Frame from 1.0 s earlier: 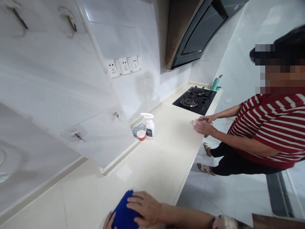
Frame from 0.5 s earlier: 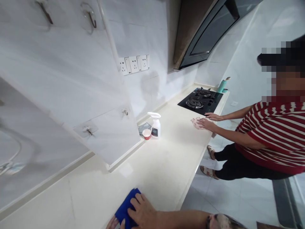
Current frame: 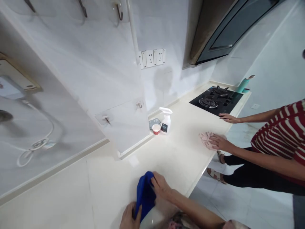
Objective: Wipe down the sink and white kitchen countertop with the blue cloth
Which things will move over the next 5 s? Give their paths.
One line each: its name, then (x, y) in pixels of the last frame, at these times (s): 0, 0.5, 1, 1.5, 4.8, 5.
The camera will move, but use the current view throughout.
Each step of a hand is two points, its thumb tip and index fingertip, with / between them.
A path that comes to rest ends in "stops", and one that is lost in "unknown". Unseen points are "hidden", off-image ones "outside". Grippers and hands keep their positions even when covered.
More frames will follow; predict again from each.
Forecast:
blue cloth: (145, 194) (147, 187) (146, 187) (158, 175) (149, 180) (148, 180)
right hand: (152, 178)/(149, 179) (162, 164)/(160, 167) (160, 169)/(159, 167) (169, 156)/(167, 154) (143, 184)/(144, 170) (144, 184)/(144, 170)

